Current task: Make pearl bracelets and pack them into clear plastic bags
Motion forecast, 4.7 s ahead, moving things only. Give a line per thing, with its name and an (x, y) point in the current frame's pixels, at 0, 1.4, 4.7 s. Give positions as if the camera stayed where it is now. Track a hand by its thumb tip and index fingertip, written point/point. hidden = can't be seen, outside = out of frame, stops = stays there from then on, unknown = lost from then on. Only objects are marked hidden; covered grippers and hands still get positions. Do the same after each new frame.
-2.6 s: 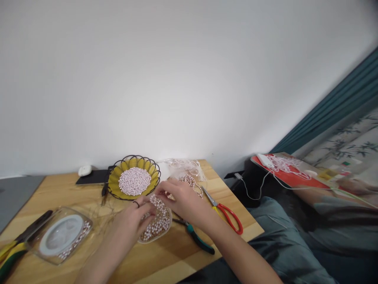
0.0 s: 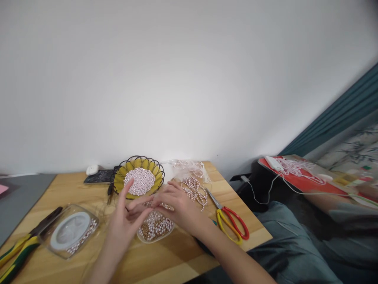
clear plastic bag: (151, 216) (157, 237) hidden
pink pearl bracelet: (156, 208) (159, 239) hidden
left hand: (149, 206)/(139, 184) (139, 221)/(150, 215) (146, 221)/(152, 221)
right hand: (153, 206)/(152, 208) (167, 212)/(166, 214) (175, 167)/(176, 163)

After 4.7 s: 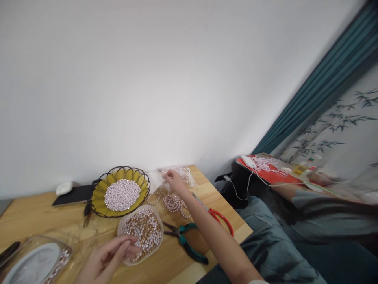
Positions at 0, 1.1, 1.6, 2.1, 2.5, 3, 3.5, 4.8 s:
clear plastic bag: (158, 181) (155, 182) (154, 195) (152, 206) (151, 209) (149, 217) (146, 230) (141, 233)
left hand: (130, 241)/(137, 239) (157, 179)/(155, 181) (151, 197)/(148, 195) (147, 203)/(144, 192) (143, 207)/(141, 196) (142, 215)/(139, 211) (149, 216)/(148, 225) (147, 216)/(146, 218)
right hand: (161, 175)/(162, 171) (161, 178)/(162, 174) (158, 188)/(161, 192) (159, 202)/(161, 207) (162, 204)/(165, 197) (160, 206)/(159, 205) (152, 222)/(148, 229) (149, 214)/(144, 206)

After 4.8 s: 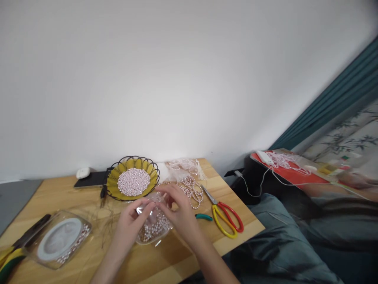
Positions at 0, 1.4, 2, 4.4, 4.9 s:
left hand: (157, 202)/(155, 204) (137, 214)/(139, 207) (155, 224)/(158, 245) unknown
right hand: (159, 201)/(154, 193) (155, 209)/(159, 213) (164, 203)/(170, 213) (174, 183)/(175, 182) (191, 177)/(188, 179)

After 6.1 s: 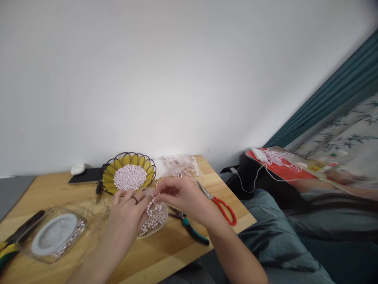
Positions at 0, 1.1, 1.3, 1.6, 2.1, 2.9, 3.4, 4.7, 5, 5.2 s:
clear plastic bag: (146, 208) (145, 213) (144, 213) (145, 214) (144, 214) (148, 250) (148, 254) (183, 161) hidden hidden
pink pearl bracelet: (155, 207) (151, 206) (151, 208) (150, 208) (146, 214) (148, 251) (148, 256) (184, 162) hidden hidden
clear plastic bag: hidden hidden hidden hidden hidden hidden hidden (115, 221) (115, 221) (129, 217)
left hand: (142, 201)/(151, 204) (151, 209)/(153, 214) (148, 208)/(151, 212) (143, 209)/(148, 211) (134, 207)/(127, 183) (126, 229)/(135, 229) (119, 235)/(127, 243) unknown
right hand: (156, 198)/(153, 200) (156, 200)/(151, 204) (154, 201)/(149, 203) (155, 205)/(148, 201) (150, 201)/(153, 204) (163, 217)/(162, 224) (168, 222)/(164, 237) (192, 154)/(186, 156) (174, 163)/(170, 160) (167, 168)/(162, 165)

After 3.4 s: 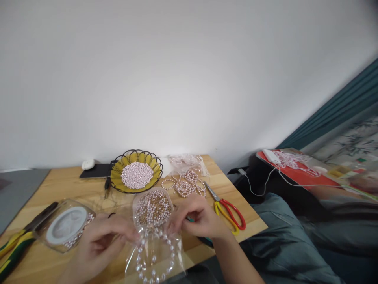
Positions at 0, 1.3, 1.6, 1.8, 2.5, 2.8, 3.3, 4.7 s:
clear plastic bag: (155, 254) (190, 161) hidden hidden hidden hidden hidden hidden
pink pearl bracelet: (155, 256) (192, 161) hidden hidden hidden hidden hidden hidden
clear plastic bag: hidden (122, 216) (122, 216) (135, 214) (144, 199) (151, 203) (150, 210) (154, 218)
right hand: (176, 223)/(172, 238) (200, 154)/(193, 155) (180, 162)/(177, 159) (173, 167)/(168, 164) (154, 201)/(159, 202) (156, 196)/(161, 195) (150, 201)/(153, 195) (157, 207)/(158, 215)

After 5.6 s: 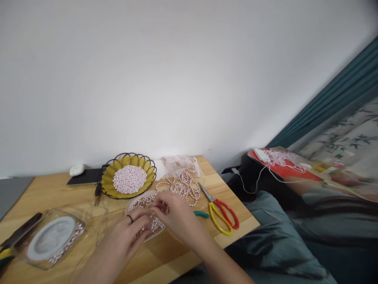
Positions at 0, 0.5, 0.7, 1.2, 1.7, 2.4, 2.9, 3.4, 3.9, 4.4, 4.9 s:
clear plastic bag: (148, 218) (143, 217) (143, 216) (150, 209) (153, 213) (152, 214) (152, 213) (152, 215) (152, 215) (151, 219) (150, 221)
pink pearl bracelet: (191, 195) (192, 196) (192, 193) (198, 190) (174, 203) (168, 202) (168, 200) (164, 209) (162, 210) (154, 216) (150, 221)
left hand: (145, 223)/(150, 231) (135, 221)/(142, 222) (136, 221)/(142, 223) (143, 210)/(146, 214) (151, 213)/(154, 212) (153, 217)/(157, 221) (150, 216)/(152, 218) (154, 219)/(162, 215) (152, 217)/(155, 219) (149, 214)/(155, 213) (149, 213)/(152, 201)
right hand: (154, 212)/(153, 216) (194, 191)/(191, 190) (194, 188)/(191, 189) (194, 184)/(194, 188) (164, 197)/(161, 203) (166, 194)/(163, 201) (171, 189)/(168, 192) (163, 192)/(166, 198) (166, 202)/(162, 206) (162, 214)/(153, 216) (159, 205)/(160, 207)

